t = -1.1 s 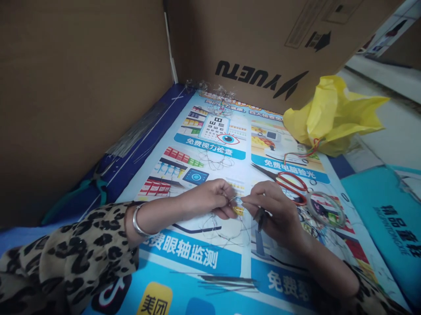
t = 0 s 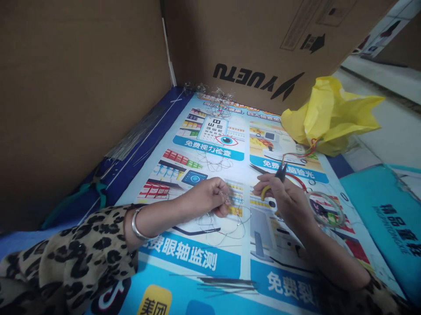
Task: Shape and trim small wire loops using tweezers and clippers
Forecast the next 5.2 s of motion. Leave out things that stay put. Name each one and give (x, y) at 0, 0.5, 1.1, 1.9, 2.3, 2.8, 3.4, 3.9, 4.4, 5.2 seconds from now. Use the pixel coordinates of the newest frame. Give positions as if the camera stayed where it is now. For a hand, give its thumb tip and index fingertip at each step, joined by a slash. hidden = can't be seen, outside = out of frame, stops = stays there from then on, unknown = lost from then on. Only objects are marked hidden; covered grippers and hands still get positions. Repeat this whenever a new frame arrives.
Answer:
small pliers with yellow handles: (280, 178) (271, 192) (251, 207) (245, 202) (245, 202) (247, 204) (244, 204) (243, 203) (243, 205) (247, 204)
thin wire loop frame: (227, 219) (225, 210) (223, 211) (224, 213) stops
left hand: (231, 199)/(228, 195) (227, 191)/(223, 190) (228, 192)/(223, 191) (230, 194)/(224, 193) (230, 194)/(225, 194) (226, 197)/(225, 193) stops
right hand: (271, 178)/(259, 186) (257, 194)/(253, 191) (248, 213)/(258, 205) (244, 210)/(254, 199) (247, 207)/(253, 196) (247, 208)/(252, 196) (245, 208)/(255, 202) (244, 207)/(256, 205) (241, 208)/(254, 209) (246, 207)/(260, 209)

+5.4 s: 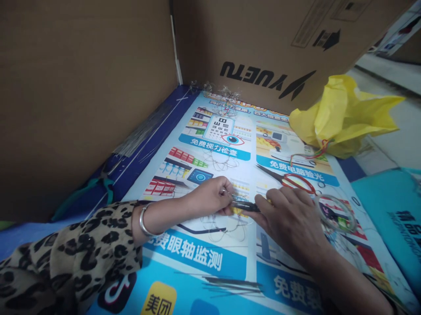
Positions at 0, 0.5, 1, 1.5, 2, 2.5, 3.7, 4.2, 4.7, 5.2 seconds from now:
thin wire loop frame: (229, 215) (230, 217) (230, 219) (230, 220) (232, 217) (232, 220) (230, 224) (230, 223) (230, 222) (226, 218)
left hand: (234, 199)/(233, 195) (233, 200)/(233, 195) (232, 202)/(233, 195) (233, 201)/(233, 196) (235, 200)/(233, 196) (234, 203)/(232, 198) (228, 208)/(233, 202) (229, 207)/(233, 201) (231, 206)/(232, 200) (228, 201)/(229, 194)
right hand: (251, 210)/(264, 209) (254, 210)/(266, 206) (251, 212)/(263, 209) (247, 211)/(261, 210) (249, 212)/(265, 216) (249, 215)/(264, 223) (246, 216)/(259, 213) (246, 217)/(259, 215) (245, 219)/(257, 216) (252, 213)/(265, 211)

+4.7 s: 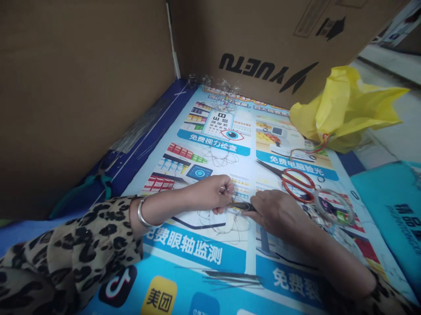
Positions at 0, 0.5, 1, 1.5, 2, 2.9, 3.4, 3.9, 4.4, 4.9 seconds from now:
small pliers with yellow handles: (247, 207) (254, 203) (258, 196) (259, 195) (256, 210) (258, 202) (255, 203) (254, 204) (253, 206) (251, 206)
thin wire loop frame: (230, 217) (225, 213) (224, 211) (225, 208) (225, 208) (228, 213) (228, 214) (227, 216) (226, 217) (224, 218)
left hand: (230, 201)/(232, 196) (228, 196)/(228, 189) (229, 196)/(230, 189) (229, 193)/(230, 192) (225, 190)/(230, 189) (239, 200)/(234, 195) (241, 197)/(235, 193) (236, 206)/(238, 196) (234, 210)/(234, 197) (231, 204)/(232, 196)
right hand: (245, 214)/(257, 211) (252, 208)/(264, 205) (255, 201)/(267, 198) (261, 199)/(274, 203) (255, 215)/(274, 222) (256, 207)/(273, 212) (253, 210)/(271, 215) (251, 210)/(268, 215) (250, 211)/(268, 216) (248, 212)/(267, 218)

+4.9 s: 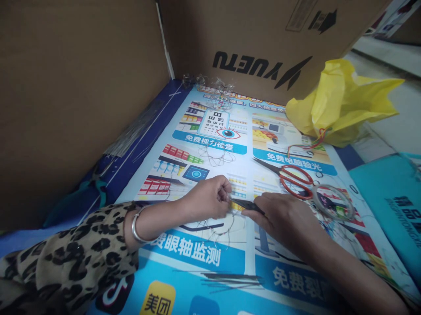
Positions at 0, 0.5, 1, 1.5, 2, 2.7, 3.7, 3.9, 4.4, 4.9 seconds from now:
small pliers with yellow handles: (249, 206) (247, 206) (247, 205) (245, 206) (243, 191) (231, 169) (231, 171) (241, 176) (263, 151) (243, 169)
thin wire loop frame: (222, 219) (221, 219) (221, 219) (221, 219) (219, 208) (214, 185) (215, 186) (216, 182) (222, 173) (220, 175)
left hand: (228, 205)/(229, 196) (225, 206)/(229, 196) (225, 205)/(229, 197) (224, 205)/(230, 197) (225, 193)/(226, 188) (221, 172)/(218, 169) (221, 174)/(220, 169) (219, 170)/(216, 166) (223, 160)/(218, 158) (220, 164)/(219, 162)
right hand: (246, 212)/(265, 216) (243, 212)/(261, 216) (244, 212)/(261, 218) (242, 211)/(258, 217) (239, 195)/(252, 203) (228, 171)/(240, 181) (228, 174)/(239, 184) (235, 181)/(245, 184) (260, 149)/(241, 156) (243, 173)/(250, 172)

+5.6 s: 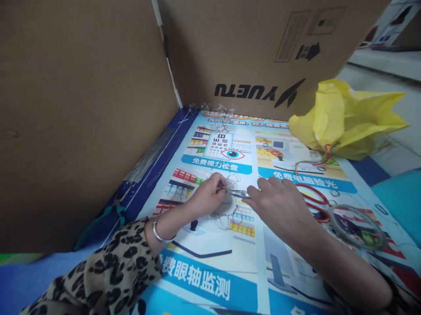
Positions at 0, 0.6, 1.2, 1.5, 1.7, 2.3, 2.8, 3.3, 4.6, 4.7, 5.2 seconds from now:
right hand: (248, 198)/(257, 198) (250, 199)/(259, 199) (244, 201)/(253, 198) (244, 201)/(253, 199) (243, 200)/(253, 200) (242, 201)/(253, 203) (242, 200)/(252, 200) (242, 200)/(251, 201) stops

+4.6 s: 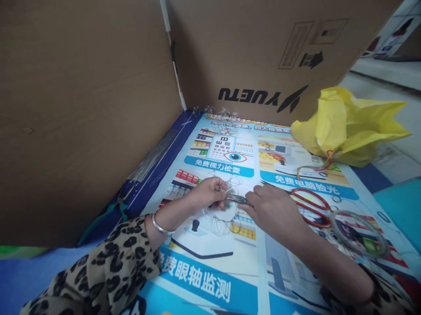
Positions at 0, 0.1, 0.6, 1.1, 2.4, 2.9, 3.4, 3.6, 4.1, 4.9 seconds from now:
small pliers with yellow handles: (241, 200) (242, 201) (241, 200) (241, 201) (243, 196) (244, 196) (244, 197) (244, 196) (243, 191) (243, 192)
thin wire loop frame: (224, 207) (224, 207) (224, 207) (224, 206) (230, 197) (232, 197) (232, 197) (232, 197) (232, 193) (233, 192)
left hand: (230, 196)/(226, 190) (230, 196)/(227, 191) (228, 197)/(226, 191) (227, 196)/(225, 190) (233, 187)/(226, 185) (232, 188)/(226, 185) (233, 188)/(226, 185) (234, 187)/(226, 186) (232, 184)/(225, 182) (233, 184)/(226, 182)
right hand: (242, 203)/(252, 204) (242, 204)/(252, 205) (241, 205)/(251, 206) (242, 206)/(251, 206) (247, 202)/(257, 203) (248, 202)/(256, 203) (252, 201)/(257, 203) (249, 202)/(256, 205) (248, 196)/(255, 198) (253, 198)/(255, 199)

